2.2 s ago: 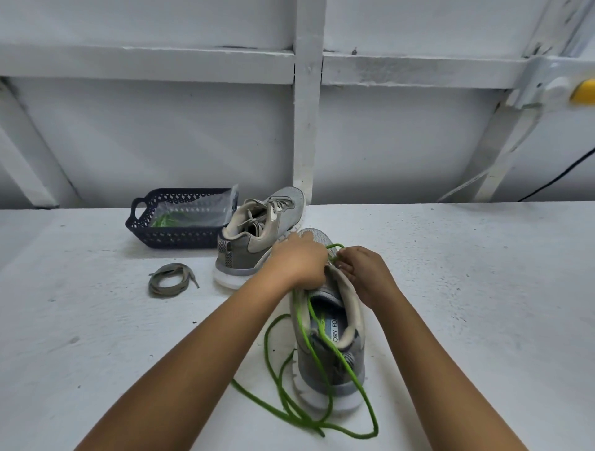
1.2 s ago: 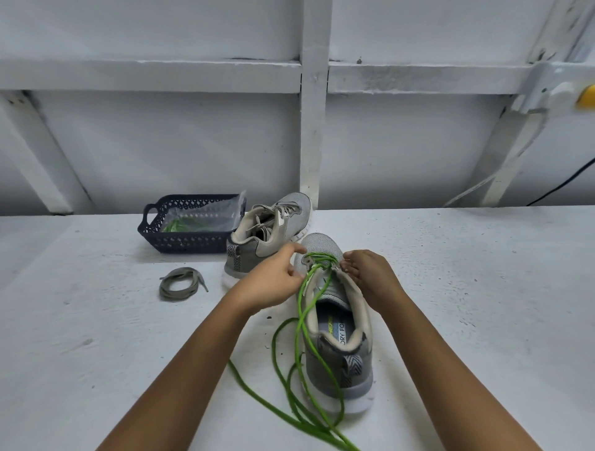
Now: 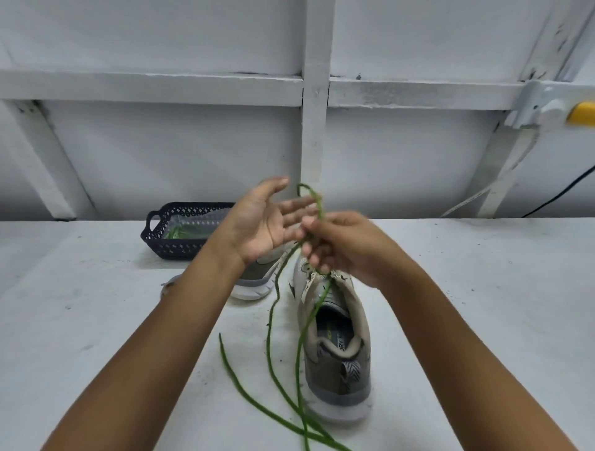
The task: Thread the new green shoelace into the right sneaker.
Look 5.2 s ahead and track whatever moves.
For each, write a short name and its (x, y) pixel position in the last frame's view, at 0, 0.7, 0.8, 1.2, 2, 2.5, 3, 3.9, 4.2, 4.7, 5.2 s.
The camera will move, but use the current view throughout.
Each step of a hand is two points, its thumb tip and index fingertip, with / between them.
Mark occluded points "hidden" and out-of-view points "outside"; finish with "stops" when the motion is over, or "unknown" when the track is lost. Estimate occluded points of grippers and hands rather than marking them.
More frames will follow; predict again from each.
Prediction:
green shoelace: (302, 325) (307, 321) (309, 317) (316, 305) (319, 305) (319, 305) (317, 308) (333, 278) (333, 279) (329, 276) (319, 270)
left hand: (292, 183)/(308, 185) (309, 231)/(316, 233) (310, 237)/(318, 241) (296, 266)/(306, 268) (301, 265)/(300, 264) (303, 262)/(300, 265) (337, 261)/(317, 289) (306, 290)/(306, 262) stops
right hand: (300, 218)/(295, 238) (309, 214)/(310, 232) (322, 207)/(317, 217) (370, 185)/(362, 190) (319, 273)/(311, 273) (318, 272)/(310, 272) (316, 274)/(316, 280) (349, 249)/(353, 271) (368, 280)/(378, 285) (340, 219)/(342, 224) (309, 243)/(325, 249)

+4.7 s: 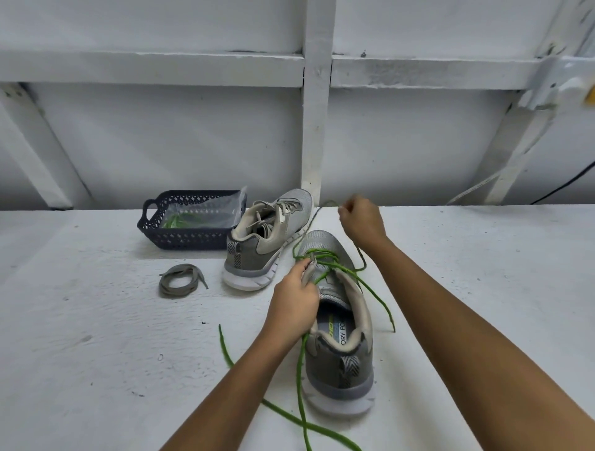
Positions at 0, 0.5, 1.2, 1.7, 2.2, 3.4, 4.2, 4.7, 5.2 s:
green shoelace: (331, 266) (321, 261) (323, 271) (310, 260) (325, 271) (328, 284) (338, 243) (325, 273) (322, 275)
left hand: (307, 281)/(311, 253) (308, 280)/(311, 251) (307, 280)/(309, 252) (308, 285)/(313, 256) (307, 279)/(307, 252) (310, 279)/(309, 250) (360, 256)/(359, 257) (245, 150)/(253, 157) (287, 180)/(298, 189)
right hand: (343, 207)/(344, 212) (310, 232)/(327, 238) (353, 247)/(361, 251) (318, 262)/(325, 268) (354, 263)/(364, 276) (335, 304)/(341, 308) (336, 178)/(321, 175) (317, 229)/(306, 239) (317, 226)/(309, 235)

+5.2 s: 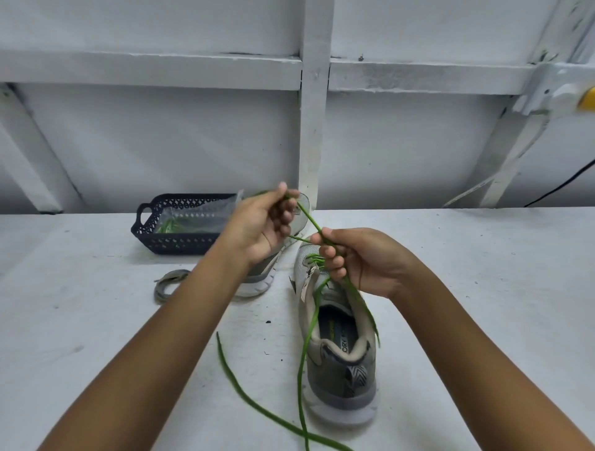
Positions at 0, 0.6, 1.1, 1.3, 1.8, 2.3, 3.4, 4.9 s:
green shoelace: (323, 282) (326, 280) (327, 262) (328, 260) (327, 262) (330, 263) (324, 272) (313, 314)
left hand: (286, 185)/(297, 194) (281, 175)/(284, 190) (347, 265)/(332, 281) (338, 273)/(339, 283) (336, 276)/(342, 282) (334, 271)/(332, 267) (232, 215)/(240, 226) (330, 269)/(322, 269)
right hand: (317, 231)/(310, 241) (341, 247)/(321, 241) (355, 251)/(347, 248) (351, 259)/(346, 254) (345, 262)/(344, 260) (339, 270)/(336, 272) (358, 257)/(355, 257) (359, 262)/(359, 261)

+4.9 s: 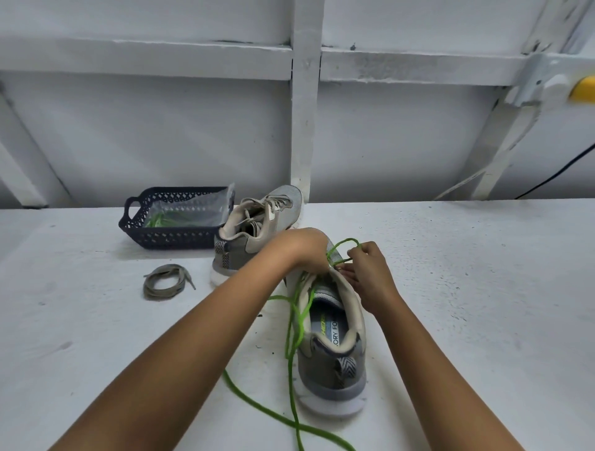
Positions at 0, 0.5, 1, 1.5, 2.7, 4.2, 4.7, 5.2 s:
green shoelace: (305, 307) (306, 308) (295, 336) (292, 331) (324, 263) (322, 293) stops
left hand: (322, 262)/(313, 262) (329, 264)/(328, 270) (327, 313)/(332, 318) (302, 307)/(322, 308) (309, 217)/(319, 233) (293, 259)/(295, 253) (299, 258)/(298, 254) (300, 260)/(301, 258)
right hand: (351, 254)/(351, 254) (342, 258)/(339, 257) (342, 256)/(335, 256) (346, 256)/(337, 258) (373, 126)/(361, 135) (303, 254)/(321, 270) (306, 263)/(306, 267) (310, 271)/(305, 273)

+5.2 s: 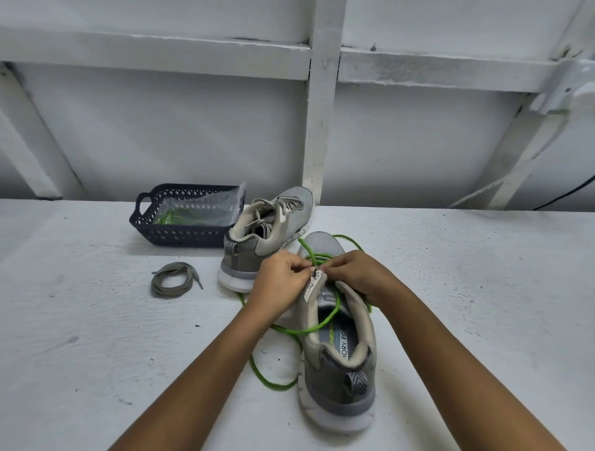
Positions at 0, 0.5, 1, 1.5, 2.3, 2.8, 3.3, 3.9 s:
green shoelace: (336, 299) (332, 277) (341, 281) (334, 286) (327, 270) (315, 261) (337, 276) (321, 264)
left hand: (310, 265)/(311, 263) (321, 286)/(313, 248) (309, 288)/(309, 254) (308, 287)/(311, 256) (309, 290)/(314, 256) (310, 288)/(314, 262) (309, 291)/(322, 292) (308, 290)/(322, 276)
right hand: (320, 276)/(315, 278) (339, 262)/(339, 264) (371, 255)/(371, 269) (365, 287)/(359, 294) (288, 214)/(273, 217) (321, 274)/(330, 282) (396, 265)/(396, 276) (326, 263)/(329, 272)

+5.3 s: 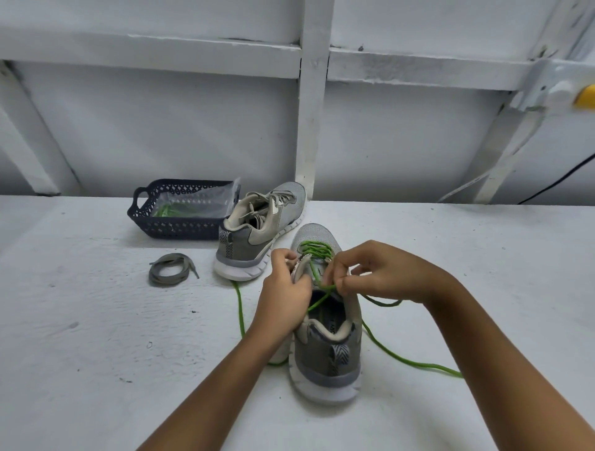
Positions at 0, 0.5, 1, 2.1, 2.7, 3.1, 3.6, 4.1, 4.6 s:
green shoelace: (325, 288) (338, 252) (327, 255) (318, 248) (319, 248) (317, 249) (317, 249) (318, 249) (324, 247)
left hand: (304, 272)/(300, 256) (371, 269)/(355, 240) (264, 168)/(281, 194) (286, 178)/(290, 206) (331, 259)/(328, 275) (321, 267)/(327, 281) (320, 267)/(329, 272) (327, 266)/(332, 272) (325, 258)/(326, 265)
right hand: (339, 283)/(339, 294) (330, 177)/(318, 173) (318, 216)/(298, 227) (336, 229)/(323, 225) (349, 250)/(350, 245) (340, 254)/(342, 252) (335, 254)/(337, 254) (329, 260)/(325, 259) (328, 261)/(325, 258)

